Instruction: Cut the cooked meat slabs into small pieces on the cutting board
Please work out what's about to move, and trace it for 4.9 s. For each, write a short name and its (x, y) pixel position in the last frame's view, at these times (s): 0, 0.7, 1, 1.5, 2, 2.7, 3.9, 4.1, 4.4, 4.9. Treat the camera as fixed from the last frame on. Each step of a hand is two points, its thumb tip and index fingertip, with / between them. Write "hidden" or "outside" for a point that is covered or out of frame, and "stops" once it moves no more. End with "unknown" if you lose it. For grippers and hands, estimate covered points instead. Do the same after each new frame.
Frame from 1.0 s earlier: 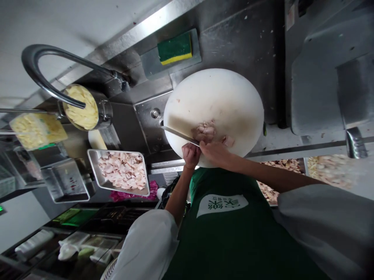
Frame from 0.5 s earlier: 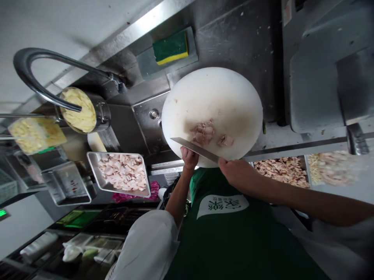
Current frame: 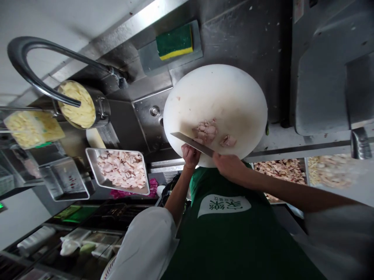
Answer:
steel cleaver with black handle: (197, 145) (209, 156) (208, 154) (196, 150) (198, 149) (203, 153) (231, 110) (255, 115) (260, 130) (265, 132)
pale cooked meat slab: (196, 142) (199, 143) (198, 142) (197, 143) (198, 143) (197, 144) (201, 136) (207, 135) (207, 132) (210, 124)
left hand: (198, 148)/(198, 149) (198, 149)/(197, 151) (198, 148)/(197, 151) (198, 149)/(197, 151) (198, 150)/(196, 153) (197, 150)/(196, 152) (204, 137)/(203, 133) (213, 134)/(212, 134) (208, 128)/(203, 126) (215, 120)/(208, 120)
right hand: (222, 160)/(218, 160) (231, 168)/(225, 168) (228, 167)/(223, 166) (224, 164)/(220, 164) (230, 169)/(225, 169) (230, 171)/(224, 170) (241, 133)/(241, 134) (262, 141)/(264, 143) (264, 152)/(267, 155) (270, 154)/(269, 156)

